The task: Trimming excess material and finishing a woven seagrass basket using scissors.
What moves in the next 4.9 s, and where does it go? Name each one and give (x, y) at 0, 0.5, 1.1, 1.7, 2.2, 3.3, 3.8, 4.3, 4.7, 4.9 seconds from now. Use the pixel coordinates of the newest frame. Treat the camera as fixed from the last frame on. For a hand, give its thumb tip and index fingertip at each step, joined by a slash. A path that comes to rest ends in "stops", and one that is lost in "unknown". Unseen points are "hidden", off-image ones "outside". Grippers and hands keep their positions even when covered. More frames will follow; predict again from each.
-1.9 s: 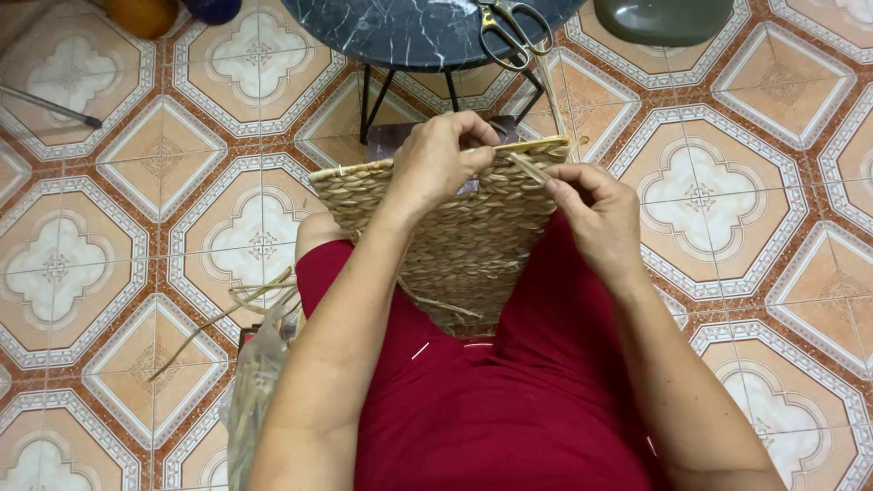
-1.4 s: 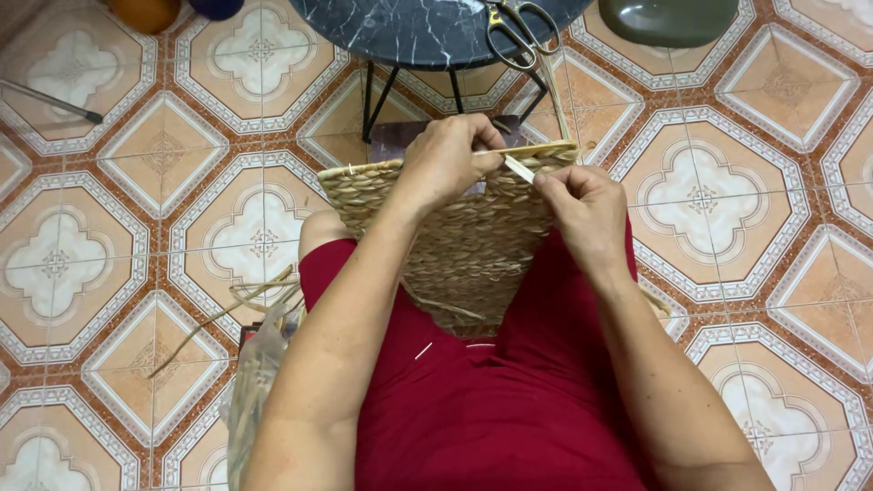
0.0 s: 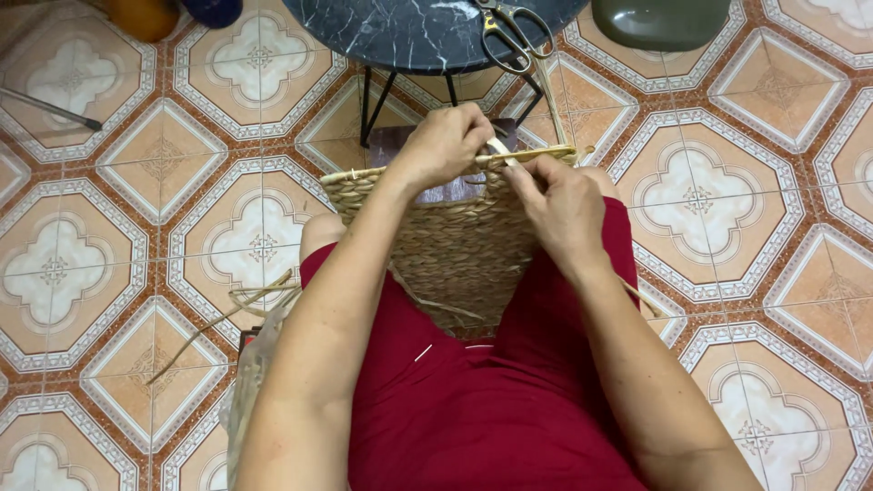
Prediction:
flat pale seagrass strand: (516, 164) (557, 229) (554, 238) (555, 238) (558, 236) (556, 238) (563, 269) (602, 246) (516, 186) (513, 190)
left hand: (488, 128)/(481, 135) (464, 135)/(460, 122) (488, 161)/(477, 151) (481, 165)/(467, 149) (478, 166)/(473, 154) (473, 155)/(469, 156) (479, 167)/(466, 155) (475, 154)/(462, 153) (473, 162)/(475, 136) (488, 159)/(486, 149)
right hand: (515, 165)/(525, 172) (496, 132)/(494, 130) (498, 139)/(493, 134) (489, 151)/(487, 159) (484, 149)/(475, 145) (495, 114)/(493, 108) (520, 178)/(536, 168) (500, 184)/(499, 176) (514, 196)/(525, 176) (511, 201)/(520, 177)

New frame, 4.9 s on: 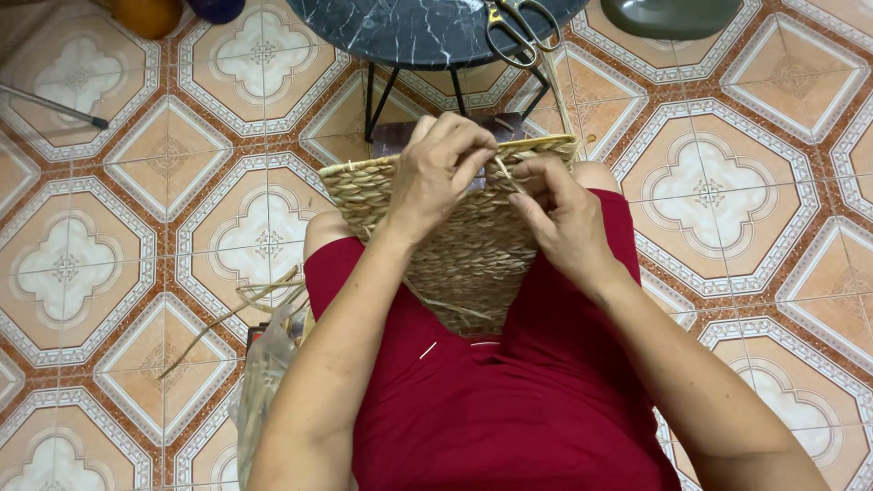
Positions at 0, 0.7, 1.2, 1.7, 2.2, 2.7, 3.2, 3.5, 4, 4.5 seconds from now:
flat pale seagrass strand: (516, 185) (531, 260) (507, 69) (534, 57) (512, 56) (508, 67) (509, 89) (498, 96) (497, 106) (490, 122)
left hand: (490, 154)/(488, 144) (493, 146)/(488, 144) (490, 140)/(484, 149) (488, 140)/(482, 156) (492, 163)/(479, 153) (496, 165)/(475, 146) (489, 146)/(481, 151) (489, 148)/(481, 156) (499, 169)/(480, 157) (482, 143)/(481, 154)
right hand: (513, 197)/(523, 172) (525, 178)/(496, 164) (507, 4)/(508, 12) outside/(591, 8) (502, 118)/(500, 117) (502, 141)/(493, 135) (507, 142)/(497, 145) (508, 147)/(499, 152) (507, 150)/(497, 157) (512, 142)/(523, 135)

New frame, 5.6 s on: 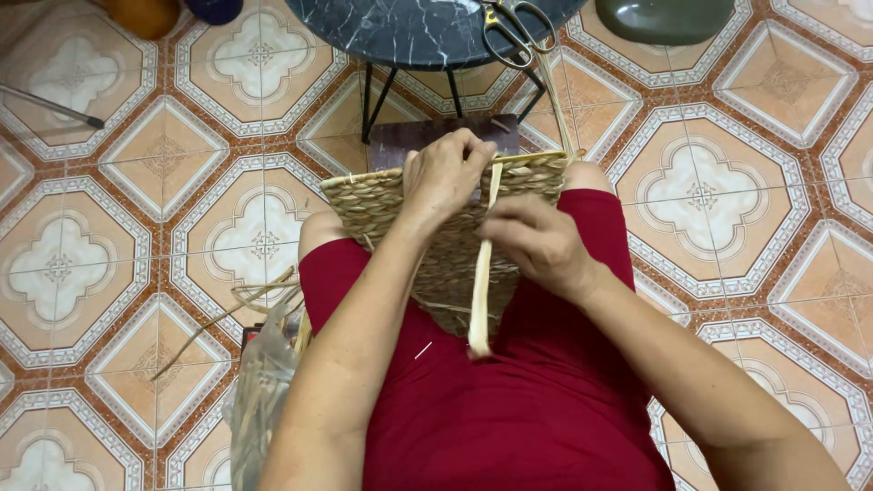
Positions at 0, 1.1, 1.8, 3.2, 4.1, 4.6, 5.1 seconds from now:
flat pale seagrass strand: (483, 259) (496, 66) (520, 95) (517, 100) (487, 225) (577, 222) (511, 69)
left hand: (492, 144)/(480, 157) (494, 148)/(493, 155) (512, 168)/(498, 154) (496, 143)/(495, 153) (497, 142)/(488, 158) (502, 166)/(507, 155) (511, 145)/(506, 158)
right hand: (492, 224)/(488, 218) (512, 5)/(505, 7) (518, 124)/(514, 124) (525, 171)/(534, 153) (501, 199)/(497, 183) (556, 196)/(566, 190) (523, 38)/(516, 23)

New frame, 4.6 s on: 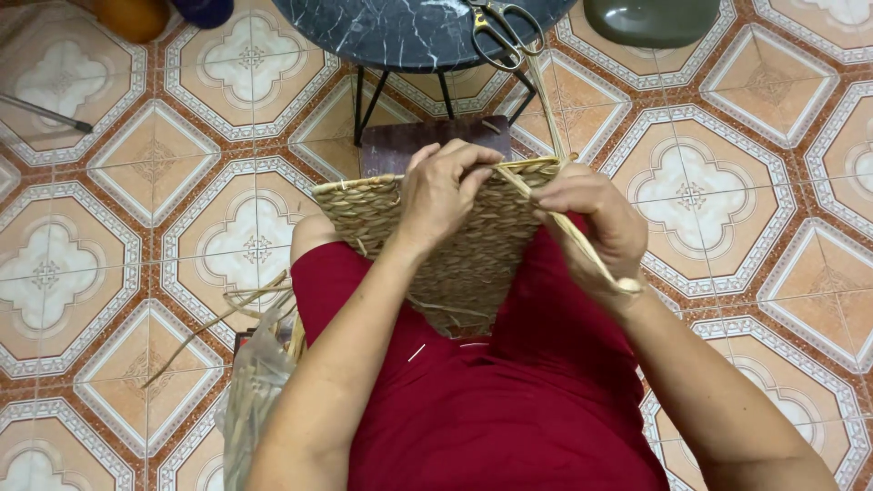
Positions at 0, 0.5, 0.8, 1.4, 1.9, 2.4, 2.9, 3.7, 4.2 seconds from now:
flat pale seagrass strand: (565, 225) (498, 75) (527, 64) (507, 111) (508, 115) (514, 128) (511, 228) (509, 62) (528, 91)
left hand: (491, 170)/(495, 159) (499, 149)/(495, 162) (495, 150)/(492, 155) (502, 173)/(481, 151) (501, 163)/(489, 160) (493, 154)/(491, 165) (502, 157)/(493, 171) (506, 164)/(502, 163) (505, 166)/(499, 163)
right hand: (543, 199)/(553, 194) (509, 44)/(502, 29) (536, 53)/(533, 68) (509, 141)/(505, 136) (509, 152)/(496, 141) (503, 181)/(515, 173) (525, 220)/(509, 194) (508, 63)/outside (534, 72)/(534, 75)

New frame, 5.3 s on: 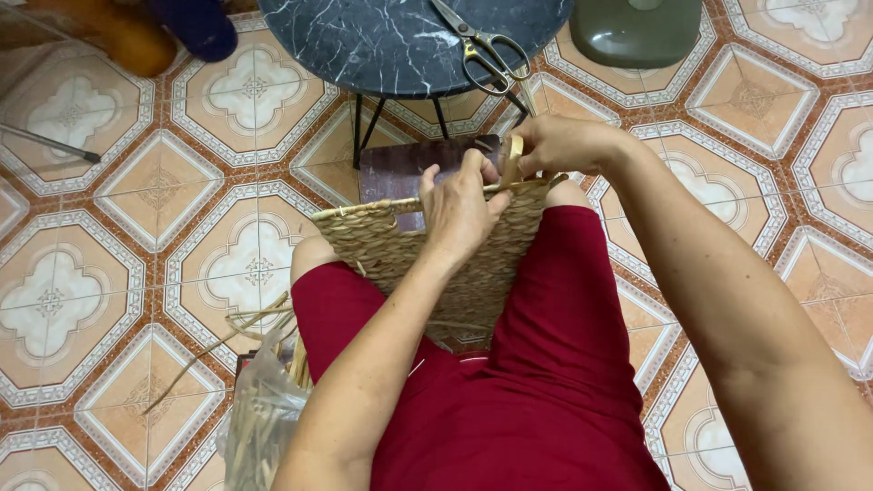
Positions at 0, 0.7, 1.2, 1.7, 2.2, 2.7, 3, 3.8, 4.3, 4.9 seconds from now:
flat pale seagrass strand: (511, 150) (502, 148) (532, 223) (571, 199) (508, 111) (521, 140) (511, 148) (507, 167) (519, 215) (523, 223)
left hand: (507, 194)/(488, 174) (500, 174)/(492, 178) (504, 171)/(494, 189) (502, 188)/(502, 180) (511, 177)/(503, 187) (517, 192)/(500, 185) (508, 197)/(487, 175) (502, 175)/(495, 182) (506, 172)/(492, 183) (508, 175)/(496, 190)
right hand: (514, 174)/(507, 171) (521, 184)/(528, 169) (549, 208)/(534, 188) (552, 198)/(545, 188) (505, 92)/(503, 42) (520, 140)/(508, 144) (504, 169)/(499, 167) (533, 168)/(538, 162) (538, 234)/(543, 232) (518, 210)/(515, 199)

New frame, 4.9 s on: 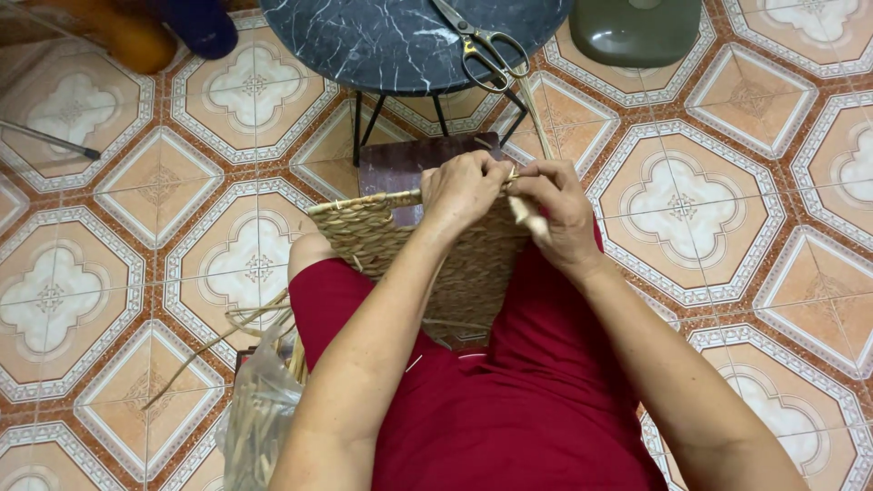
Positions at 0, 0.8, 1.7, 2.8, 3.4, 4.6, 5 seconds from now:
flat pale seagrass strand: (524, 211) (525, 102) (537, 131) (519, 148) (515, 158) (543, 116) (521, 135)
left hand: (509, 163)/(497, 179) (515, 173)/(511, 176) (529, 174)/(518, 167) (517, 171)/(510, 169) (504, 158)/(501, 174) (509, 175)/(518, 170) (514, 164)/(509, 167)
right hand: (520, 199)/(516, 187) (523, 126)/(532, 95) (539, 138)/(531, 135) (528, 164)/(523, 165) (524, 179)/(535, 179) (543, 98)/(542, 76) (531, 114)/(523, 104)

